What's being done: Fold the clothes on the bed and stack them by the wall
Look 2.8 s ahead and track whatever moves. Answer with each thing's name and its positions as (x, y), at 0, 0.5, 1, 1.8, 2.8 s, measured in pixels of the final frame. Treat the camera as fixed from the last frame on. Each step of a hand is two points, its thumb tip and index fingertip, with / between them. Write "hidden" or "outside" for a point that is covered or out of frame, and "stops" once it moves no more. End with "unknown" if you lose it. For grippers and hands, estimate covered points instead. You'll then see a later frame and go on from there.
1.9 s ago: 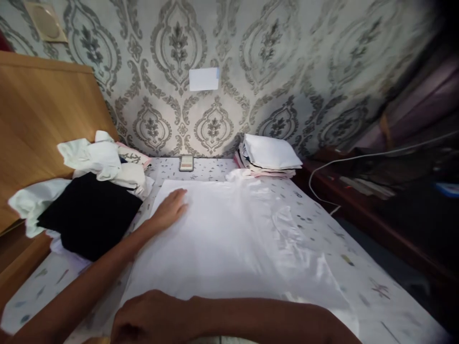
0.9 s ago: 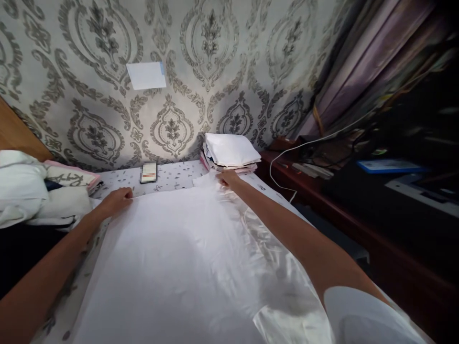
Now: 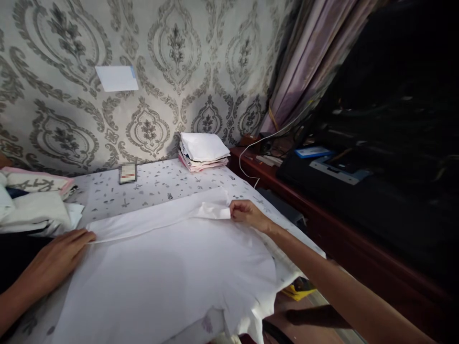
white T-shirt: (172, 268) (172, 269) (173, 273) (172, 274) (180, 259)
left hand: (86, 243)/(96, 242) (113, 232)/(117, 226) (118, 226)/(116, 212) (189, 222)/(198, 223) (154, 218)/(149, 205)
right hand: (228, 213)/(233, 217) (212, 190)/(205, 188) (214, 188)/(212, 185) (227, 228)/(225, 235) (201, 205)/(202, 195)

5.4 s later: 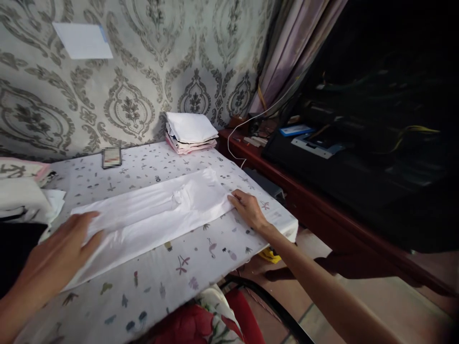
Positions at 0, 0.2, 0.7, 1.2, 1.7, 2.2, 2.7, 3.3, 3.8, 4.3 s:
white T-shirt: (154, 218) (153, 219) (159, 213) (158, 216) (154, 214) (153, 215) (163, 211) stops
right hand: (229, 195)/(233, 203) (229, 196)/(232, 202) (233, 197)/(230, 198) (234, 198)/(231, 193) (218, 196)/(212, 192) (190, 198)/(192, 184) (204, 194)/(203, 184) (164, 212)/(159, 199) (169, 201)/(161, 194) (165, 201)/(160, 197)

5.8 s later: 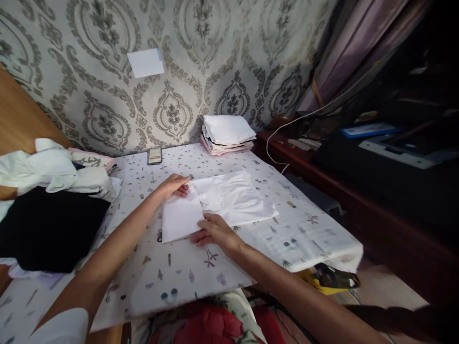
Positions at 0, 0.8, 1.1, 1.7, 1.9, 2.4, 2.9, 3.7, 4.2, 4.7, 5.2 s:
white T-shirt: (212, 204) (211, 203) (212, 202) (211, 203) (212, 202) (234, 196) (245, 201) (239, 200) (243, 203) (241, 203) (242, 199)
left hand: (194, 180)/(189, 184) (188, 200)/(191, 190) (190, 200)/(193, 189) (169, 186)/(165, 184) (171, 186)/(165, 186) (226, 161)/(223, 158) (252, 166)/(250, 167) (248, 212)/(248, 198) (223, 170)/(217, 174) (211, 174)/(210, 174) (229, 224)/(231, 217)
right hand: (195, 224)/(194, 221) (202, 227)/(199, 221) (202, 226)/(199, 220) (169, 240)/(171, 233) (178, 229)/(174, 228) (248, 216)/(240, 196) (275, 208)/(265, 208) (233, 177)/(229, 171) (234, 178)/(231, 169) (232, 180)/(229, 173) (226, 185)/(218, 177)

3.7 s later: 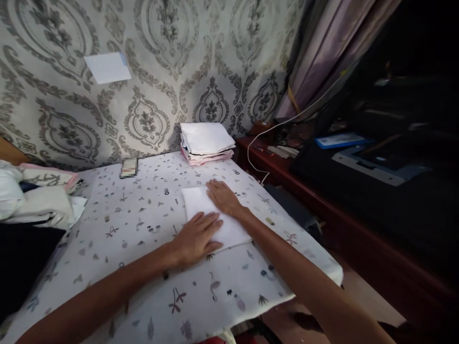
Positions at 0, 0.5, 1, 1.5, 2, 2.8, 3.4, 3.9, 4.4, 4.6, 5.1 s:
white T-shirt: (213, 218) (217, 220) (215, 219) (214, 219) (212, 219) (215, 218) (163, 238) (164, 239) (165, 235) (163, 237) (191, 186)
left hand: (219, 234)/(221, 216) (194, 186)/(189, 189) (183, 189)/(183, 188) (198, 250)/(201, 241) (185, 251)/(194, 234) (196, 244)/(189, 248) (123, 221)/(122, 214) (173, 222)/(164, 206) (131, 223)/(128, 218) (137, 225)/(131, 225) (166, 181)/(165, 170)
right hand: (207, 191)/(205, 184) (208, 193)/(206, 181) (206, 194)/(205, 185) (197, 202)/(191, 192) (185, 202)/(180, 194) (206, 193)/(205, 188) (199, 213)/(199, 211) (159, 215)/(165, 200) (186, 197)/(187, 195) (182, 214)/(185, 207) (213, 173)/(216, 173)

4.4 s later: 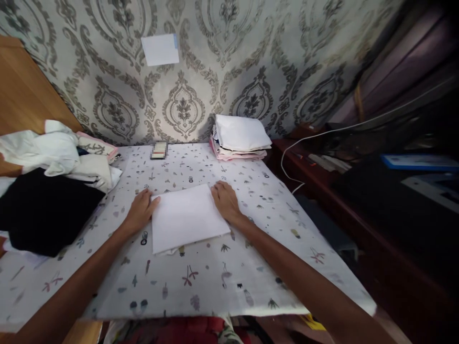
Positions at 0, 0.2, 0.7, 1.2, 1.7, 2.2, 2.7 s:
white T-shirt: (188, 218) (187, 219) (224, 179) (240, 125) (245, 129) (235, 129) (235, 129)
left hand: (159, 199)/(155, 194) (164, 203)/(159, 201) (199, 168)/(198, 157) unknown
right hand: (211, 188)/(211, 187) (205, 203)/(208, 198) (246, 170)/(249, 171) (250, 122)/(254, 113) (228, 130)/(231, 121) (206, 146)/(206, 144) (163, 192)/(162, 189)

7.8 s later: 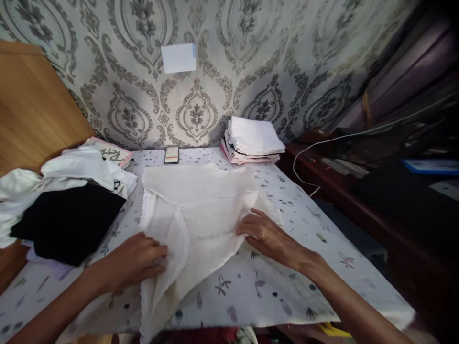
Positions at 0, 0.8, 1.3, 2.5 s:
cream lace-edged garment: (201, 225) (200, 221) (199, 227) (195, 233)
left hand: (163, 264)/(160, 265) (153, 267)/(172, 249) (135, 246)/(142, 227) (158, 280)/(156, 277)
right hand: (244, 232)/(237, 239) (275, 217)/(272, 205) (288, 220)/(280, 208) (275, 242)/(276, 251)

